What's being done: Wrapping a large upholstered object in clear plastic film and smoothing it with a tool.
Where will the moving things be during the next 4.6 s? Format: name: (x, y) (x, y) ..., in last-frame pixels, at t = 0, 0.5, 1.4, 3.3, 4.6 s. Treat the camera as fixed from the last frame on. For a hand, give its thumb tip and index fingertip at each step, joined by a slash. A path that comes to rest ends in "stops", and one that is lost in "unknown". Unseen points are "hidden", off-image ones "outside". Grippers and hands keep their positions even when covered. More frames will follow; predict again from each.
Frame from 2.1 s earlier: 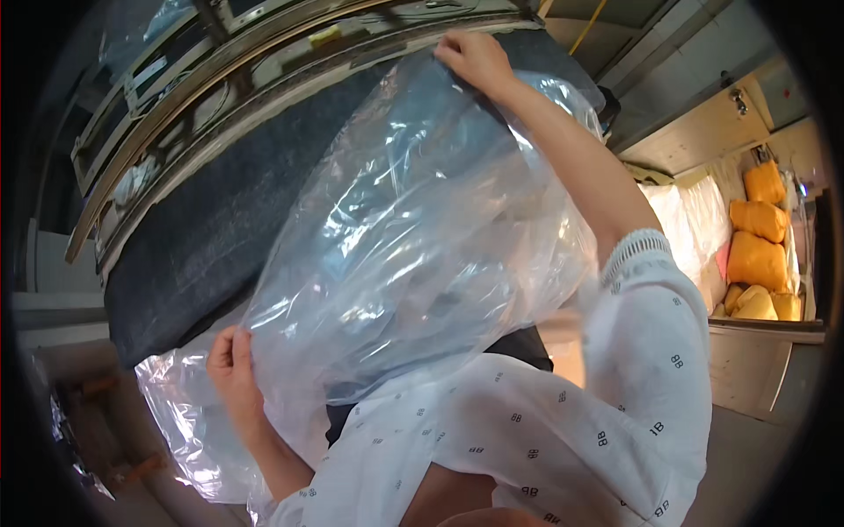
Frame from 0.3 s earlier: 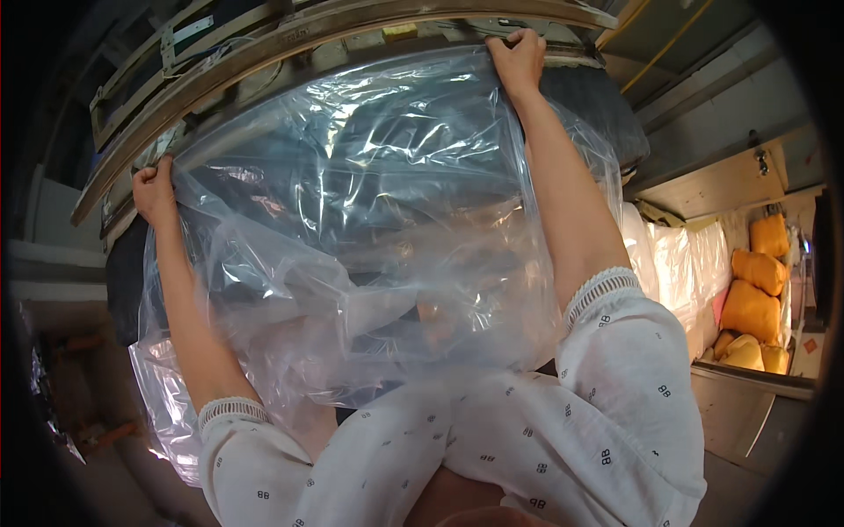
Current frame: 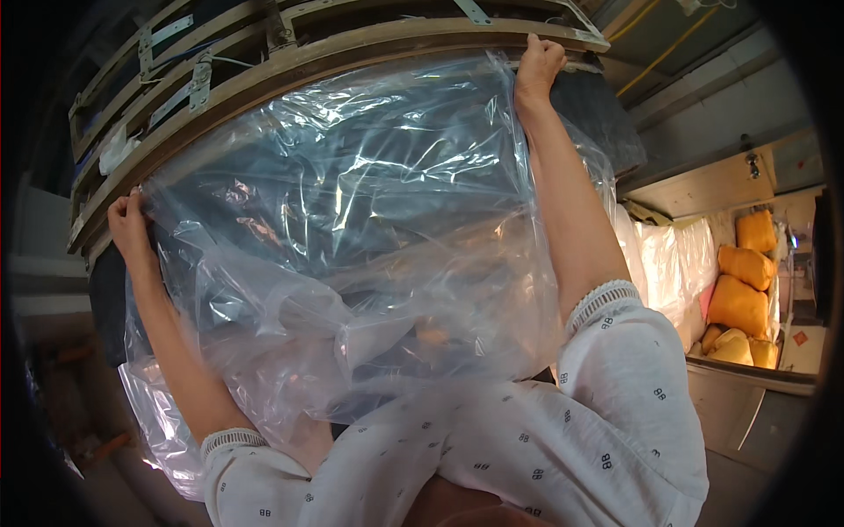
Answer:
large clear plastic film: (356, 231) (361, 241) (543, 378) (486, 232) (332, 303)
left hand: (134, 189)/(132, 199) (110, 211)/(110, 206) (621, 245)/(628, 233) (168, 236)/(167, 237) (95, 267)/(92, 270)
right hand: (528, 35)/(537, 47) (499, 62)/(514, 70) (622, 271)/(605, 272) (704, 141)/(717, 120) (606, 85)/(602, 83)

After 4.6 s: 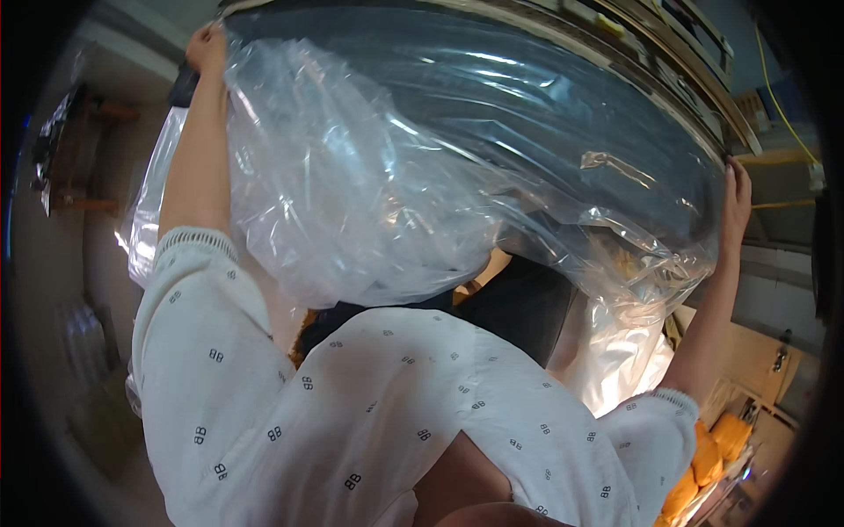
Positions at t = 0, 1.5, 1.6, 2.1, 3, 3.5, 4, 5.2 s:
large clear plastic film: (422, 171) (584, 288) (597, 296) (529, 205) (519, 201) (506, 196) (488, 172) (415, 134)
left hand: (211, 29)/(205, 32) (247, 13)/(243, 14) (262, 8)/(259, 8) (164, 77)/(159, 78) (161, 77)/(156, 79) (119, 136)/(117, 113) (122, 124)/(136, 113) outside/(239, 5)
right hand: (725, 173)/(722, 173) (742, 439)/(747, 433) (776, 417)/(785, 410) (703, 249)/(731, 244) (716, 238)/(717, 229) (680, 147)/(680, 152) (736, 135)/(736, 126) (724, 149)/(727, 158)

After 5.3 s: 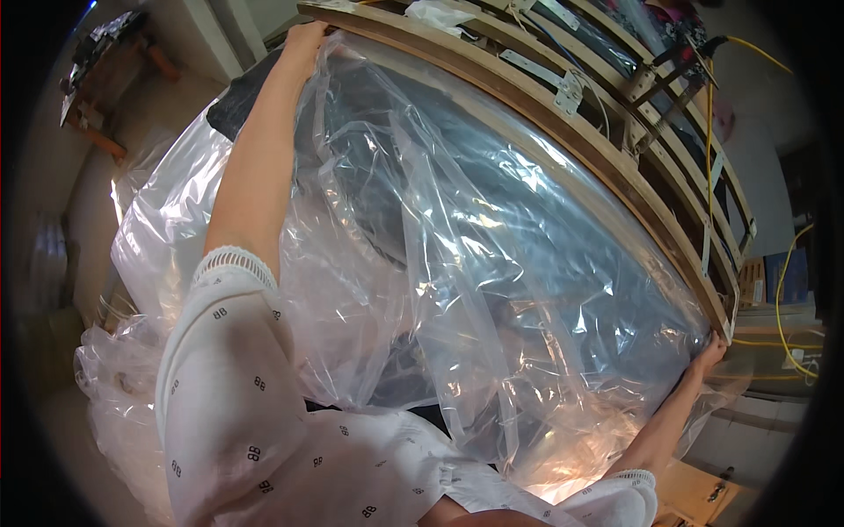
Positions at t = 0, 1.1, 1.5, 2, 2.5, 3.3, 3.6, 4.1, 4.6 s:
large clear plastic film: (455, 263) (546, 348) (564, 360) (540, 366) (532, 378) (502, 296) (497, 286) (522, 295) (531, 299)
left hand: (331, 21)/(333, 30) (330, 48)/(340, 37) (532, 185)/(523, 180) (279, 133)/(272, 133) (248, 255)/(243, 250) (368, 49)/(364, 48) (393, 39)/(390, 36) (375, 35)/(363, 40) (323, 35)/(321, 38)
right hand: (717, 331)/(716, 335) (639, 405)/(655, 388) (700, 374)/(709, 375) (654, 368)/(671, 355) (677, 322)/(686, 319) (698, 311)/(699, 311) (697, 301)/(698, 303) (710, 317)/(708, 325) (684, 331)/(683, 328)

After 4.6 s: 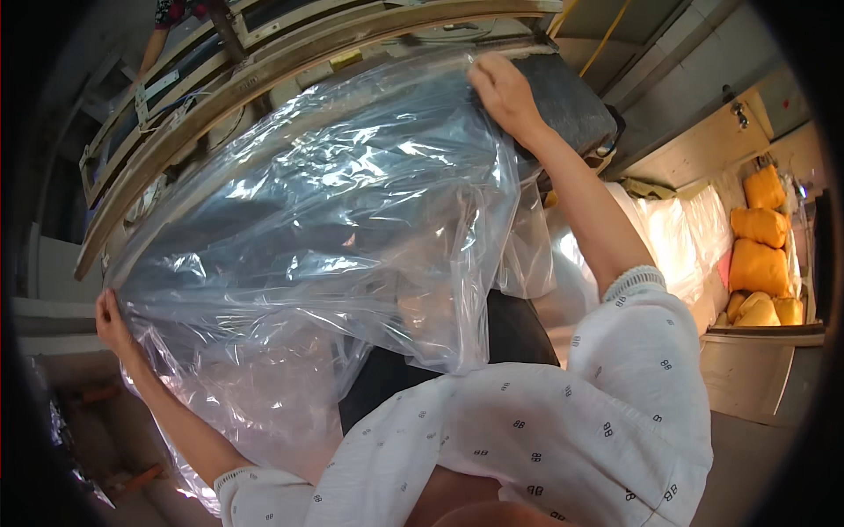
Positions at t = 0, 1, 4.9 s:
large clear plastic film: (330, 237) (336, 325) (542, 277)
left hand: (110, 290)/(113, 290) (256, 398)/(252, 390) (470, 49)/(469, 28)
right hand: (480, 72)/(483, 71) (458, 132)/(433, 107) (709, 178)/(710, 173)

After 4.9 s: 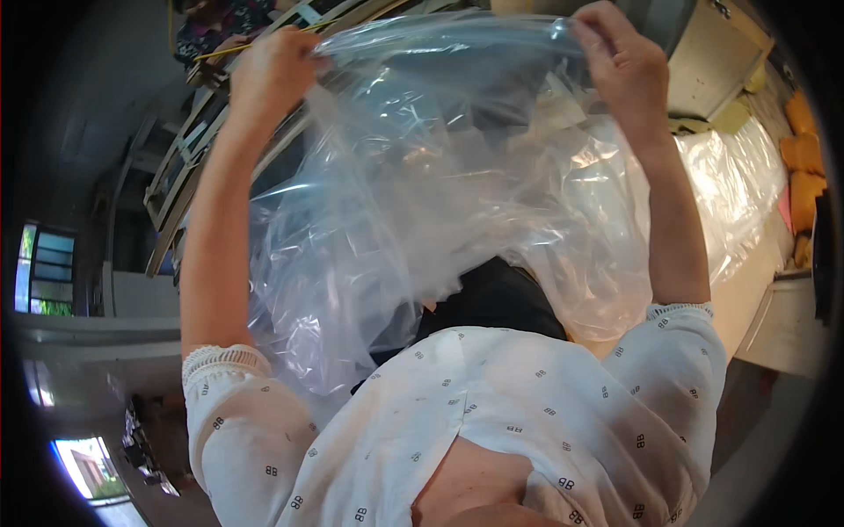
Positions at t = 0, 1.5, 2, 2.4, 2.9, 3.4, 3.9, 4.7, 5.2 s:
large clear plastic film: (422, 184) (519, 208) (434, 222) (414, 212) (416, 209) (437, 187) (497, 167) (481, 206) (453, 257)
left hand: (315, 58)/(315, 45) (519, 63)/(525, 60) (439, 120)/(462, 107) (417, 109)/(436, 91) (482, 159)/(474, 146) (449, 89)/(441, 83) (433, 58)/(427, 44) (444, 85)/(447, 72) (163, 223)/(158, 213)

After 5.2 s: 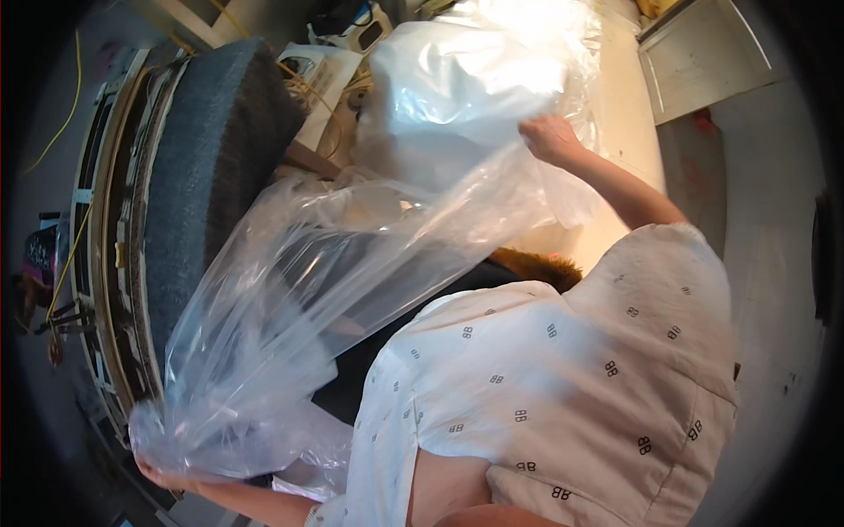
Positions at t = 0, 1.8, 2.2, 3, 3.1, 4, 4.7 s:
large clear plastic film: (323, 290) (280, 323) (312, 293) (238, 356) (268, 263) (245, 301) (260, 307)
left hand: (143, 455)/(134, 451) (216, 482)/(219, 482) (208, 485)/(210, 490) (196, 472)/(196, 468) (199, 471)/(198, 469) (205, 486)/(205, 487) (238, 508)/(240, 509)
right hand: (530, 138)/(532, 139) (178, 67)/(169, 55) (325, 324)/(302, 313) outside/(166, 7) unknown

